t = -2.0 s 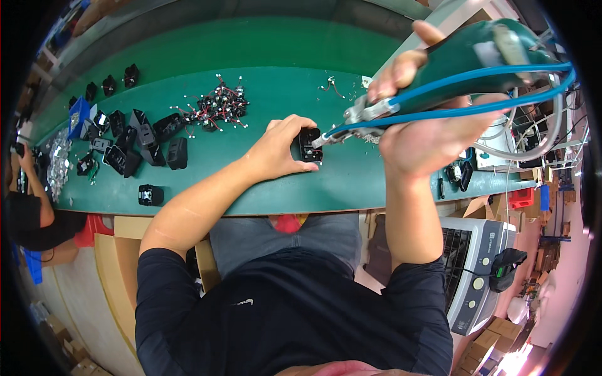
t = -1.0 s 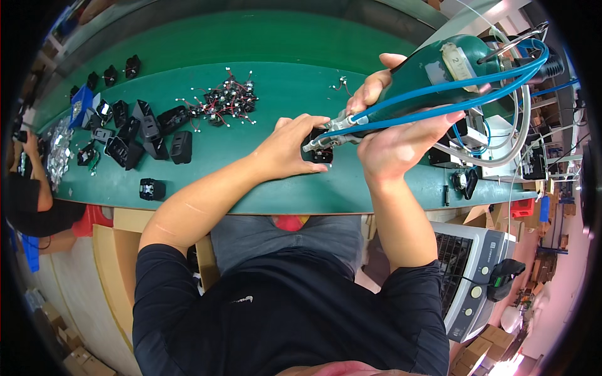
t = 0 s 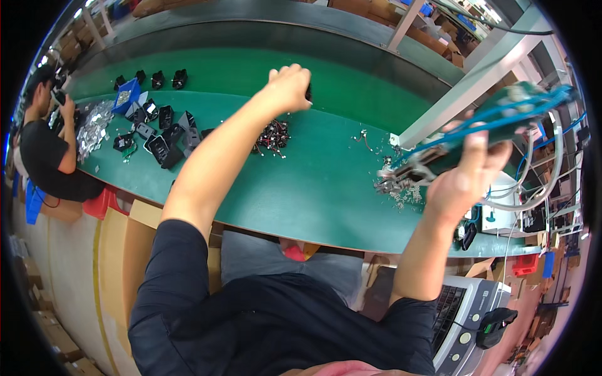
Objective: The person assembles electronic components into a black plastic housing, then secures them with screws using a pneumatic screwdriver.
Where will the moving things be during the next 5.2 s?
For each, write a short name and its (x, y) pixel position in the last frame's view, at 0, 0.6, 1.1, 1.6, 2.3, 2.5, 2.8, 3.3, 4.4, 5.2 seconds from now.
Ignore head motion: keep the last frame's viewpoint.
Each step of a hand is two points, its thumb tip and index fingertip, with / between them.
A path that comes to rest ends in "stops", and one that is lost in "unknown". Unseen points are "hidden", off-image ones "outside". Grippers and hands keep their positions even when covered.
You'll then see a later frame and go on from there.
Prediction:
green pneumatic screwdriver: (470, 136) (468, 103) (468, 103) (468, 103) (468, 103) (468, 103) (468, 103) (468, 103) (468, 103) (457, 141)
black plastic housing: (308, 91) (276, 88) stops
black plastic housing: (223, 134) (219, 135) (210, 114) (324, 130) (344, 200) (332, 170) (325, 161) (338, 180) (336, 184) (338, 187)
small wired electronic component: hidden hidden (304, 122) (335, 195) (339, 198) (340, 199) (344, 207) (337, 190) (332, 191) hidden
left hand: (302, 107)/(303, 80) (224, 141)/(220, 115) (222, 128)/(218, 105) (320, 123)/(327, 122) (331, 197)/(354, 201) (314, 171)/(344, 155) (325, 171)/(333, 144) (335, 204)/(347, 166) (330, 199)/(344, 172) (335, 210)/(339, 179)
right hand: (478, 124)/(488, 114) (308, 135)/(305, 127) (304, 126)/(301, 119) (336, 200)/(336, 188) (335, 207)/(337, 196) (336, 204)/(340, 188) (341, 210)/(347, 194) (341, 200)/(344, 193) (336, 197)/(337, 191) (502, 141)/(452, 98)

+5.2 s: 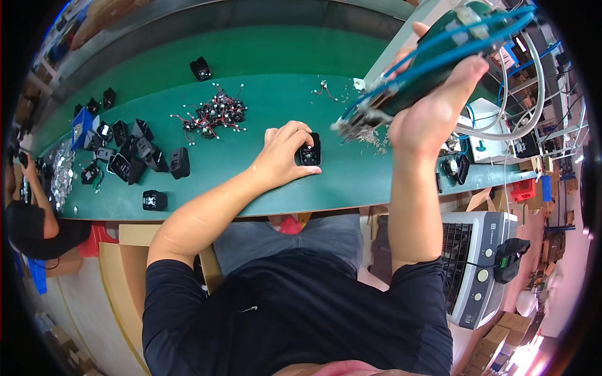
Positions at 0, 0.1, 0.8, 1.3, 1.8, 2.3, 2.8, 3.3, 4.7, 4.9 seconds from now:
green pneumatic screwdriver: (433, 70) (414, 81) (401, 92) (408, 77) (386, 85) (445, 51) (431, 62) (421, 36) stops
black plastic housing: (309, 149) (307, 149) (307, 148) (308, 151) (307, 152) (303, 132) (245, 62) (219, 69) stops
black plastic housing: (180, 163) (180, 163) (180, 163) (180, 163) (180, 163) (180, 163) (180, 163) (181, 160) (285, 162) (285, 162)
small wired electronic component: hidden hidden hidden hidden hidden hidden hidden (247, 116) (321, 184) (329, 177)
left hand: (316, 173)/(311, 140) (315, 172)/(307, 148) (315, 172)/(311, 146) (315, 174)/(311, 135) (317, 174)/(312, 134) (304, 151)/(306, 104) (253, 66)/(243, 43) (197, 165)/(179, 138) (322, 249)/(343, 240) (373, 346)/(416, 341)
right hand: (486, 65)/(415, 26) (471, 102)/(382, 46) (442, 118)/(363, 70) (468, 102)/(377, 42) (430, 108)/(347, 66) (483, 50)/(425, 11) (406, 82)/(439, 67) (250, 121)/(245, 110) (324, 188)/(327, 176) (327, 183)/(330, 171)

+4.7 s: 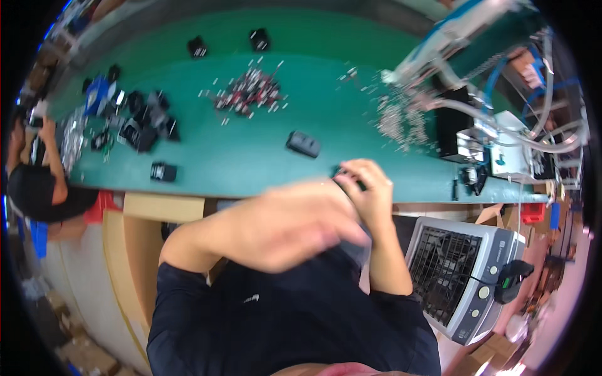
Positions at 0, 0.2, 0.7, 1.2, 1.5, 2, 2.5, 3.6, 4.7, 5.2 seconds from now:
green pneumatic screwdriver: (475, 52) (475, 52) (475, 52) (475, 52) (475, 52) (475, 52) (475, 52) (475, 52) (476, 59) (451, 89)
black plastic housing: (304, 144) (304, 144) (304, 144) (305, 143) (311, 142) (327, 104) (330, 141) (338, 134) stops
small wired electronic component: (339, 172) (348, 165) (334, 177) (343, 166) (338, 171) (340, 171) (335, 144) (336, 137) hidden hidden
left hand: (335, 244)/(359, 237) (374, 358)/(420, 360) (317, 197)/(318, 174) (297, 153)/(305, 123) (307, 147)/(315, 125) (318, 90)/(332, 95) (330, 117)/(355, 124) (336, 153)/(348, 115) (338, 157)/(341, 112) (340, 158)/(342, 115)
right hand: (341, 176)/(346, 165) (345, 172)/(350, 159) (333, 184)/(338, 170) (337, 172)/(342, 166) (337, 176)/(340, 171) (340, 178)/(342, 174) (345, 153)/(348, 147) (341, 145)/(342, 138) (535, 61)/(469, 22) (512, 129)/(421, 50)

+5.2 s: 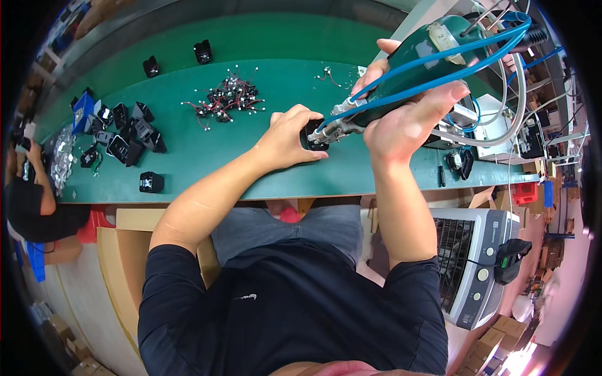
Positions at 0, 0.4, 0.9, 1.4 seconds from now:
green pneumatic screwdriver: (414, 75) (413, 76) (413, 80) (408, 58)
right hand: (477, 102)/(382, 43) (467, 100)/(398, 40) (464, 109)/(376, 55) (471, 93)/(375, 33)

